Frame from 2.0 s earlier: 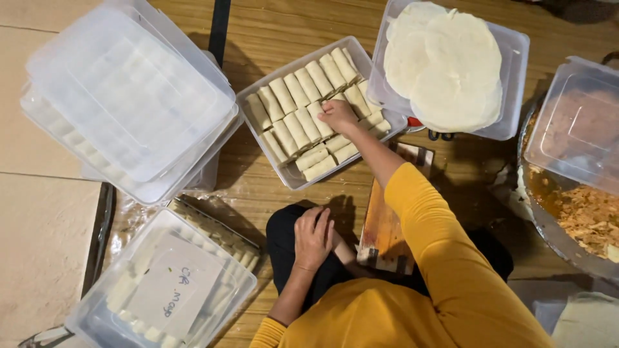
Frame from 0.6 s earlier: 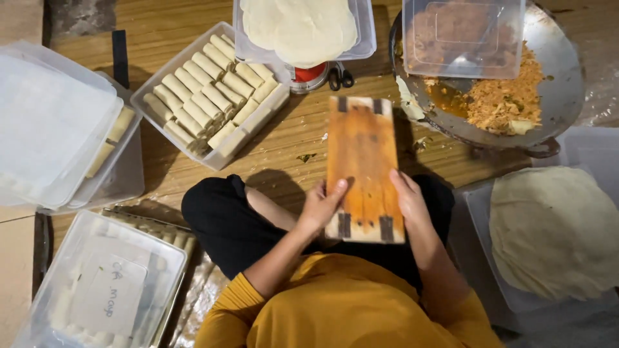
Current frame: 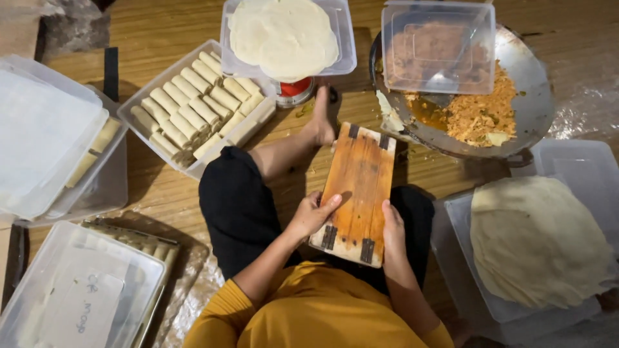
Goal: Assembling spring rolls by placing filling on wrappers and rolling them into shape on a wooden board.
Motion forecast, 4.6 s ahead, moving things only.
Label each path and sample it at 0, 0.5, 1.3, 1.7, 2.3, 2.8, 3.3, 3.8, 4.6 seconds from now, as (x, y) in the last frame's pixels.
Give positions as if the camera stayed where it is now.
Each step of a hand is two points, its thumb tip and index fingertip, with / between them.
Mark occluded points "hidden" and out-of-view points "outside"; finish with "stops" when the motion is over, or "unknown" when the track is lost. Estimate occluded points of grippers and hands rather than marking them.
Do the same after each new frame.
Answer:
small wooden board: (357, 193) (364, 184) (422, 178) (444, 176) (400, 175) (417, 145) (439, 140) (428, 145) (324, 162)
left hand: (340, 196)/(334, 200) (347, 204)/(339, 198) (342, 137)/(335, 118) (349, 113)/(341, 100) (353, 181)/(353, 164) (148, 164)/(144, 149) unknown
right hand: (379, 199)/(379, 199) (392, 195)/(385, 195) unknown

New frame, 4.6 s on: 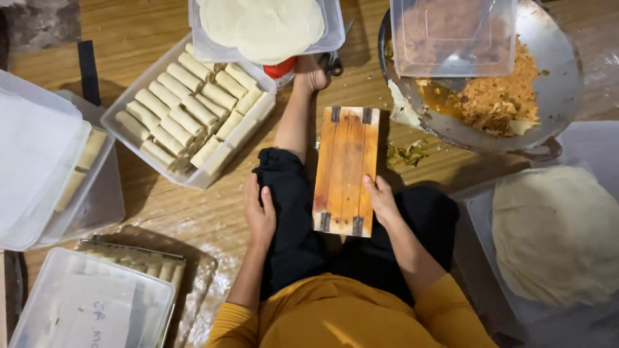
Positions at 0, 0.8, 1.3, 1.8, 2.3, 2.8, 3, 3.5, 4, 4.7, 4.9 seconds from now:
small wooden board: (346, 171) (359, 176) (365, 139) stops
clear plastic lid with stacked wrappers: (265, 23) (265, 23) (265, 23) outside (215, 5) (143, 225) (153, 238) (162, 234) (153, 232) stops
left hand: (266, 189)/(256, 174) (314, 195)/(308, 179) (285, 162)/(282, 153) (186, 46)/(197, 54) (181, 90)/(173, 79) (154, 310)/(133, 312) (168, 320)/(150, 324) (150, 288)/(144, 299) (146, 231)/(148, 232) (134, 222)/(134, 222) (125, 201)/(119, 189)
right hand: (364, 179)/(363, 181) (387, 193)/(392, 183) (384, 178)/(385, 167) (343, 6)/(344, 13) (307, 5)/outside (229, 184)/(222, 174) (227, 192)/(220, 183) (232, 185)/(228, 181) (220, 180)/(218, 180) (207, 173)/(211, 176) (210, 181)/(212, 182)

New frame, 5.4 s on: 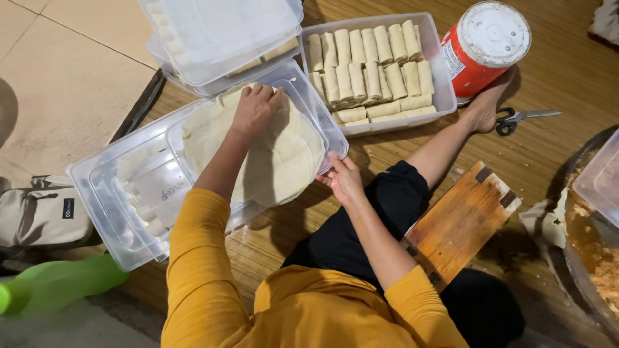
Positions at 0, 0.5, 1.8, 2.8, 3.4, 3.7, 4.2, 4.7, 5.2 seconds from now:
clear plastic lid with stacked wrappers: (257, 142) (257, 141) (261, 140) (260, 122) stops
single round spring roll wrapper: (255, 116) (258, 113) (225, 166) (423, 226) (519, 291) (547, 297) (558, 248) (497, 249) (487, 246)
left hand: (279, 104)/(278, 97) (263, 113)/(261, 105) (204, 189)/(207, 184) (462, 222)/(437, 232) (508, 269)/(515, 267) (534, 266)/(539, 267) (535, 227)/(556, 229) (461, 249)/(486, 239) (477, 266)/(494, 241)
right hand: (335, 156)/(335, 154) (337, 155)/(337, 153) (338, 154)/(338, 153) (419, 228)/(430, 201) (540, 310)/(551, 307) (578, 323)/(585, 317) (572, 273)/(581, 265) (501, 284)/(509, 270) (561, 296)/(578, 287)

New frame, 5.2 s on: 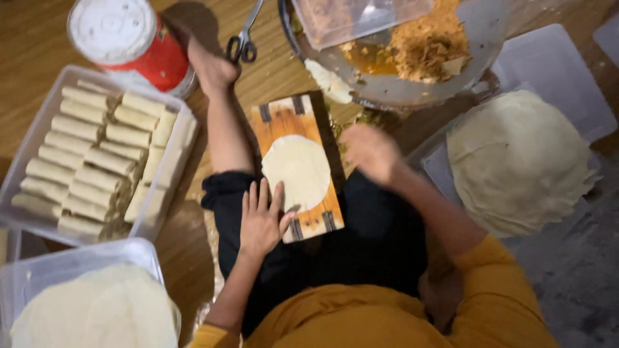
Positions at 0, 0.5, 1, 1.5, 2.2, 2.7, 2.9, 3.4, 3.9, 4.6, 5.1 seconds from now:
portion of orange shredded filling: hidden (409, 36) (391, 80) (392, 93) (405, 91) (402, 98) (405, 102) (314, 168) (292, 192) (294, 189) (296, 189)
left hand: (296, 212)/(280, 183) (286, 200)/(270, 179) (284, 202)/(271, 182) (284, 202)/(270, 183) (284, 204)/(268, 188) (285, 207)/(270, 191) (285, 207)/(271, 191) (280, 207)/(268, 195) (295, 202)/(289, 198) (294, 199)/(293, 197) (296, 199)/(296, 201)
right hand: (350, 156)/(345, 139) (409, 57)/(413, 55) (400, 79)/(399, 75) (391, 100)/(399, 92) (412, 86)/(409, 89) (409, 98)/(413, 99) (407, 98)/(411, 99) (321, 169)/(313, 154) (303, 201)/(300, 192) (304, 194)/(301, 189) (304, 194)/(304, 191)

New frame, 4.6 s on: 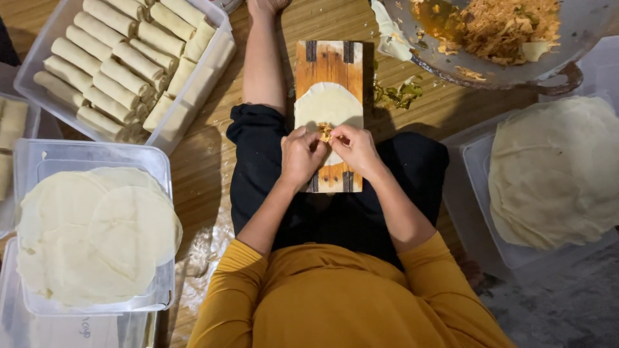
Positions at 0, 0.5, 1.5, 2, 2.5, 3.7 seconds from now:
right hand: (334, 142)/(332, 135) (334, 141)/(335, 138) (327, 147)/(326, 143) (338, 141)/(332, 133) (331, 146)/(327, 134) (328, 154)/(329, 135)

